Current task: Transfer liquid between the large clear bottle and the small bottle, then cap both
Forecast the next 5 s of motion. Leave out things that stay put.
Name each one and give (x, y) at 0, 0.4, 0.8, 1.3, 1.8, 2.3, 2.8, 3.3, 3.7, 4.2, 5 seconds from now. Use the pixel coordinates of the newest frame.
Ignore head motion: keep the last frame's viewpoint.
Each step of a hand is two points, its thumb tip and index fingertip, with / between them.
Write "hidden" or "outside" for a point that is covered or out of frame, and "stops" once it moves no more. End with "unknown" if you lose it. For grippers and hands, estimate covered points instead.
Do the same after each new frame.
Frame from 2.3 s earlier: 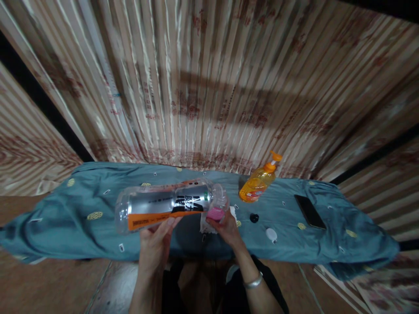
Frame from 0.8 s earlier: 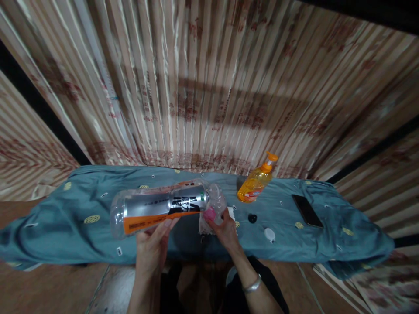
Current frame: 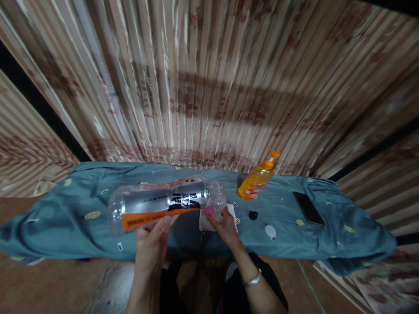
left hand: (172, 212)/(167, 213) (172, 212)/(168, 213) (173, 212)/(169, 214) (170, 211)/(165, 215) (169, 212)/(162, 221) (170, 212)/(159, 224) (169, 213)/(158, 229) (172, 212)/(161, 224) (167, 211)/(162, 225) (170, 212)/(164, 220) (169, 211)/(166, 220)

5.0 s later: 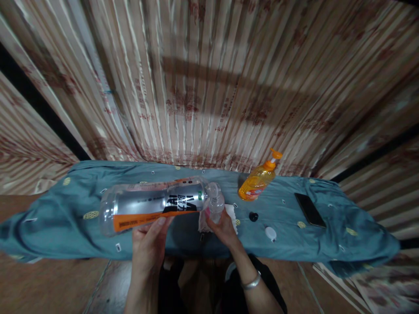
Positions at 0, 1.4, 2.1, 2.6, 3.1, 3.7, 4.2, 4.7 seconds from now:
left hand: (167, 215)/(163, 223) (171, 215)/(158, 232) (170, 214)/(161, 235) (171, 214)/(164, 228) (171, 214)/(162, 228) unknown
right hand: (207, 217)/(211, 200) (207, 219)/(212, 203) (208, 219)/(213, 202) (207, 219)/(215, 202) (206, 219)/(216, 201) (207, 220)/(216, 200) (207, 221)/(216, 199) (206, 219)/(219, 195)

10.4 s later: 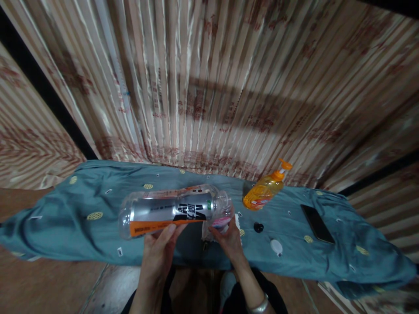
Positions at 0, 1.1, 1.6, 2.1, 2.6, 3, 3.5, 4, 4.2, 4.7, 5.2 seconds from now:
left hand: (173, 221)/(170, 216) (173, 222)/(172, 228) (173, 221)/(172, 226) (174, 221)/(169, 229) (175, 221)/(166, 226) (175, 221)/(170, 229) (175, 221)/(170, 227) (176, 221)/(171, 231) (175, 222)/(171, 232) (174, 221)/(174, 220) (176, 222)/(177, 221)

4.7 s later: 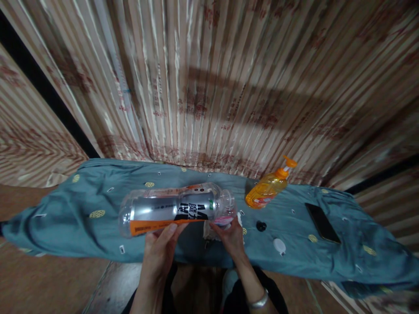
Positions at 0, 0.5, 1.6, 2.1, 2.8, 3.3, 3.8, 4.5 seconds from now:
left hand: (175, 221)/(175, 219) (176, 222)/(178, 220) (176, 221)/(169, 235) (177, 219)/(170, 220) (179, 219)/(169, 218) (177, 220)/(170, 221) (177, 220)/(169, 219) (177, 220)/(168, 224)
right hand: (212, 221)/(224, 209) (212, 221)/(224, 209) (212, 222)/(229, 203) (214, 224)/(225, 208) (215, 223)/(226, 205) (214, 223)/(226, 205) (215, 224)/(227, 204) (215, 224)/(223, 210)

